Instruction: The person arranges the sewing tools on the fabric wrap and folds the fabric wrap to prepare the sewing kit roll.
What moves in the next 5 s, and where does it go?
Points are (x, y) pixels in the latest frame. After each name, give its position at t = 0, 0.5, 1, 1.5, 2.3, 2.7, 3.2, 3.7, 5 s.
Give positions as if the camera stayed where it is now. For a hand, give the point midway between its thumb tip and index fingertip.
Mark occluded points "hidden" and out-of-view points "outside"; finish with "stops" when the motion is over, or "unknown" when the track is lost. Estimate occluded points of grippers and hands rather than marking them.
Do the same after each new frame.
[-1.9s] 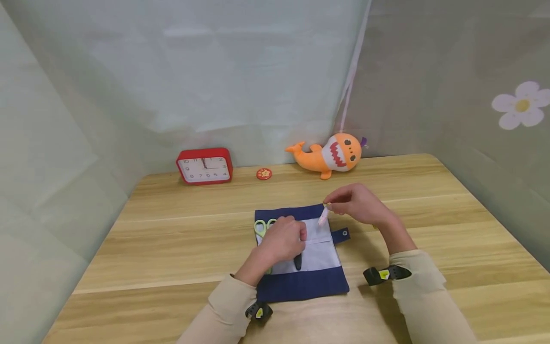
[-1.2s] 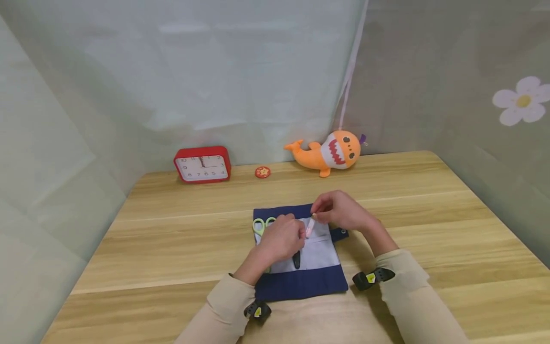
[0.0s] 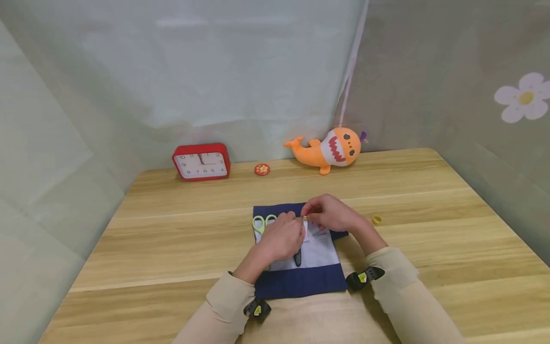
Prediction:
gold ring thimble: (377, 220) (377, 220) (377, 220) (377, 220) (377, 220) (377, 220) (376, 220) (375, 221) (321, 227)
left hand: (293, 233) (293, 233) (294, 234) (293, 236) (294, 238) (294, 238) (300, 235) (308, 237) (309, 240)
right hand: (297, 217) (296, 222) (296, 225) (296, 227) (314, 203) (352, 203) (368, 216) (367, 220) (313, 228)

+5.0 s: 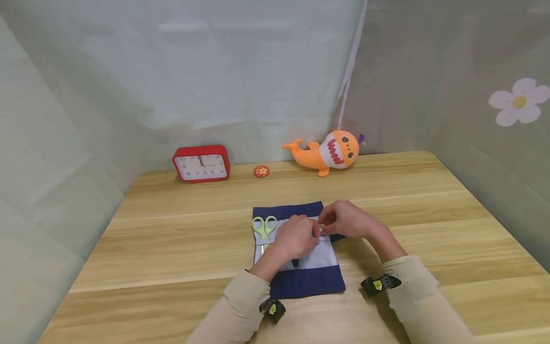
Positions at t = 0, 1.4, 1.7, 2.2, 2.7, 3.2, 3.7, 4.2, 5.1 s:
gold ring thimble: (321, 227) (321, 230) (322, 231) (322, 232) (322, 232) (322, 234) (323, 233) (322, 237) (322, 240)
right hand: (312, 229) (312, 230) (313, 230) (311, 237) (312, 239) stops

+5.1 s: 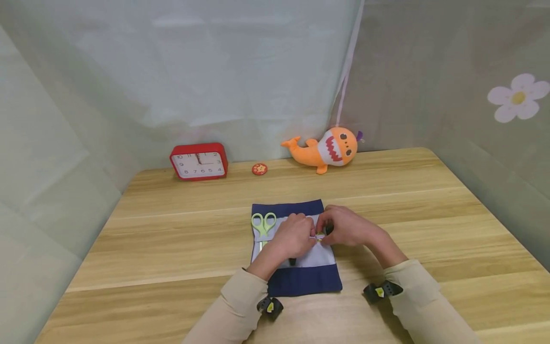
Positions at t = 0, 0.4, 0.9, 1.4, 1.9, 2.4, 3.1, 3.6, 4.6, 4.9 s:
gold ring thimble: (320, 238) (320, 238) (319, 238) (320, 237) (320, 237) (320, 237) (320, 237) (320, 237) (319, 234) (313, 224)
left hand: (304, 241) (304, 241) (304, 240) (285, 204) (226, 188) (236, 215) (245, 231) (244, 225) (238, 219) (231, 233)
right hand: (312, 240) (311, 240) (311, 238) (330, 203) (340, 187) (330, 206) (315, 213) (316, 212) (325, 273) (332, 249)

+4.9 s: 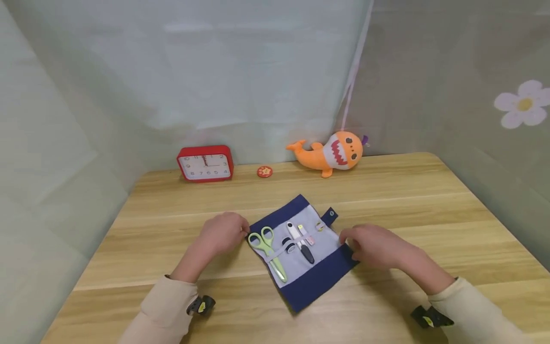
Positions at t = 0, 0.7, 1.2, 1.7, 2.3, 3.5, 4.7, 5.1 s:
navy and gray fabric tool wrap: (299, 250) (304, 240) (305, 238) (306, 239) (306, 239) (305, 227) stops
small pink and white needle case: (306, 234) (300, 226) (299, 225) (300, 224) (300, 224) (300, 224) hidden hidden
gold ring thimble: (319, 226) (303, 213) (299, 210) stops
left hand: (237, 235) (244, 271) (251, 264) (255, 257) (258, 266) (252, 243) (256, 232) (263, 236)
right hand: (338, 252) (336, 213) (331, 215) (330, 212) (334, 247) (342, 239) (331, 228) (331, 230)

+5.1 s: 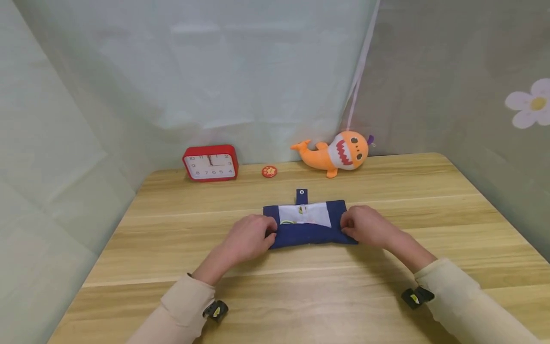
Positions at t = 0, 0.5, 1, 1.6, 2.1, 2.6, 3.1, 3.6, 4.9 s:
navy and gray fabric tool wrap: (308, 225) (308, 225) (307, 224) (307, 221) (307, 215) stops
left hand: (266, 235) (267, 243) (265, 245) (264, 238) (261, 218) (259, 216) (282, 208) (296, 210) (291, 209)
right hand: (334, 231) (334, 239) (339, 238) (336, 226) (332, 209) (328, 204) (328, 204) (328, 203) (296, 195)

